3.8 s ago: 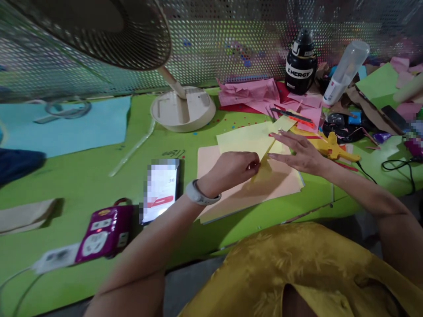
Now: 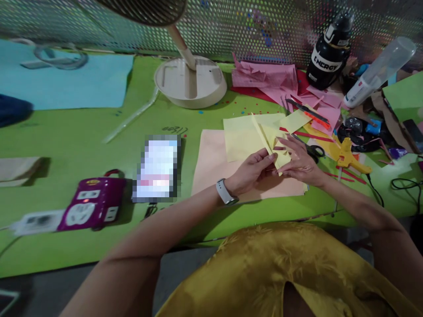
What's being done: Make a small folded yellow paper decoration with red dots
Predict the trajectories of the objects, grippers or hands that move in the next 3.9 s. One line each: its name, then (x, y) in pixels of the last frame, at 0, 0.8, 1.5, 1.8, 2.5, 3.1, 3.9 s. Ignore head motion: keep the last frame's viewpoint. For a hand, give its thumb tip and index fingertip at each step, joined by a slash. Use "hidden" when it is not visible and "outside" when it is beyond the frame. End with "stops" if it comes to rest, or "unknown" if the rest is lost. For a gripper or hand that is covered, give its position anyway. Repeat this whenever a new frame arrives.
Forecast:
left hand: (280, 155)/(277, 159) (280, 164)/(286, 156) (278, 161)/(285, 158) (275, 156)/(280, 164) (280, 163)/(284, 158) (280, 163)/(285, 162) (281, 162)/(285, 164)
right hand: (280, 174)/(276, 172) (281, 163)/(282, 168) (281, 163)/(282, 169) (278, 166)/(281, 171) stops

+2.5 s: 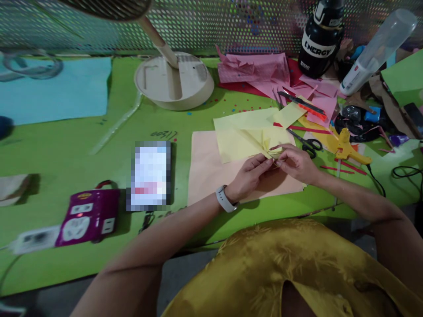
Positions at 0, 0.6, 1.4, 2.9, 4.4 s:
folded yellow paper piece: (264, 147) (264, 147) (264, 148) (268, 150) (287, 145)
left hand: (275, 160)/(279, 155) (275, 160)/(280, 158) (276, 160)/(280, 161) (273, 156)/(274, 152) (285, 172)/(283, 172)
right hand: (276, 163)/(279, 165) (276, 163)/(280, 166) (276, 164)/(280, 166) (284, 154)/(283, 169) (278, 168)/(277, 167)

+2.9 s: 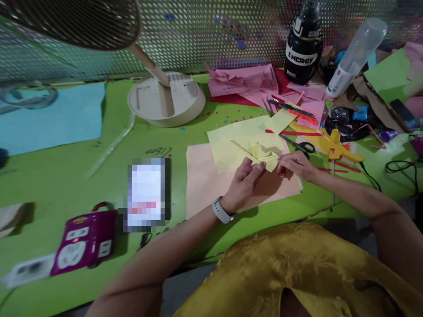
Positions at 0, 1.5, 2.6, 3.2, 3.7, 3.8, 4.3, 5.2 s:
folded yellow paper piece: (261, 157) (279, 151) (283, 149) (280, 154) (278, 156) (278, 156) (281, 153) (280, 153)
left hand: (266, 163)/(267, 158) (279, 176)/(278, 177) (276, 176)/(277, 184) (278, 182)/(282, 190) (279, 188)/(280, 195) (278, 188)/(280, 193) (283, 184)/(284, 191) (269, 167)/(267, 168)
right hand: (276, 159)/(278, 174) (271, 173)/(271, 172) (275, 167)/(274, 166) (272, 175)/(275, 174) (271, 181)/(274, 178) (271, 181)/(274, 177) (272, 174)/(276, 174) (284, 154)/(282, 161)

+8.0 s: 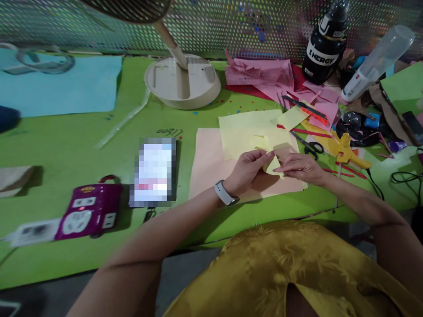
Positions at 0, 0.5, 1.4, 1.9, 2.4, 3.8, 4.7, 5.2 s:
left hand: (277, 152)/(273, 160) (276, 153)/(276, 159) (282, 161)/(281, 165) (279, 161)/(279, 163) (277, 159)/(278, 162) (276, 157)/(277, 160) (273, 154)/(275, 156) (270, 153)/(272, 155)
right hand: (282, 175)/(273, 173) (281, 168)/(281, 169) (279, 162)/(287, 164) (277, 162)/(287, 165) (278, 162)/(286, 166) (278, 163)/(284, 168) (276, 167)/(279, 169) (274, 172)/(278, 176)

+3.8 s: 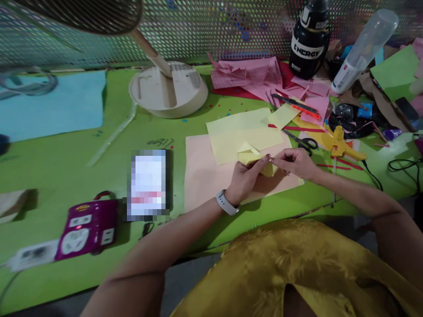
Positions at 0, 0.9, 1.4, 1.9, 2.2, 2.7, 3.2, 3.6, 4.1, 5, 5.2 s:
folded yellow paper piece: (256, 158) (255, 157) (255, 157) (255, 157) (258, 158) (262, 153) (263, 152) (271, 131) (270, 142) (265, 141) (267, 140)
left hand: (269, 157)/(271, 160) (265, 154)/(267, 156) (261, 153)/(265, 155) (263, 153)/(266, 156) (267, 154)/(267, 161) (278, 166)/(279, 167) (280, 168)/(280, 175) (261, 148)/(266, 147) (261, 149)/(260, 138) (242, 156)/(248, 132) (243, 158)/(254, 139)
right hand: (270, 163)/(278, 167) (269, 167)/(274, 169) (268, 172)/(273, 176) (269, 170)/(273, 173) (272, 166)/(277, 171) (276, 160)/(282, 166) (275, 160)/(282, 165) (285, 145)/(288, 151) (286, 144)/(283, 137) (295, 142)/(287, 139) (290, 145)/(286, 142)

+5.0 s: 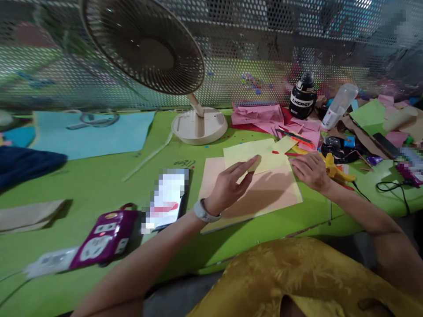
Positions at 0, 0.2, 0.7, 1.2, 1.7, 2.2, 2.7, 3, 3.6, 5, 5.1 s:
folded yellow paper piece: (270, 162) (271, 162) (266, 163) (258, 159) (230, 141) (228, 143) (263, 182) (262, 183) (262, 185) (261, 181) (261, 181)
flat yellow paper sheet: (250, 153) (250, 153) (250, 153) (252, 152) (251, 156) (265, 113) (291, 120) (291, 127) (294, 122) stops
left hand: (251, 174)/(257, 156) (251, 176)/(261, 161) (249, 172)/(253, 159) (242, 165)/(243, 164) (221, 150)/(218, 151) (214, 151)/(213, 150) (246, 184)/(249, 181) (248, 185)/(251, 183) (247, 186)/(252, 181) (249, 186)/(257, 180) (249, 186)/(257, 180)
right hand: (293, 164)/(287, 162) (289, 166)/(286, 164) (283, 167)/(283, 172) (278, 163)/(277, 161) (275, 165)/(271, 167) (289, 127)/(286, 127) (311, 126)/(307, 123) (309, 125)/(308, 127) (281, 132)/(281, 133) (272, 143)/(271, 146) (272, 144)/(271, 146)

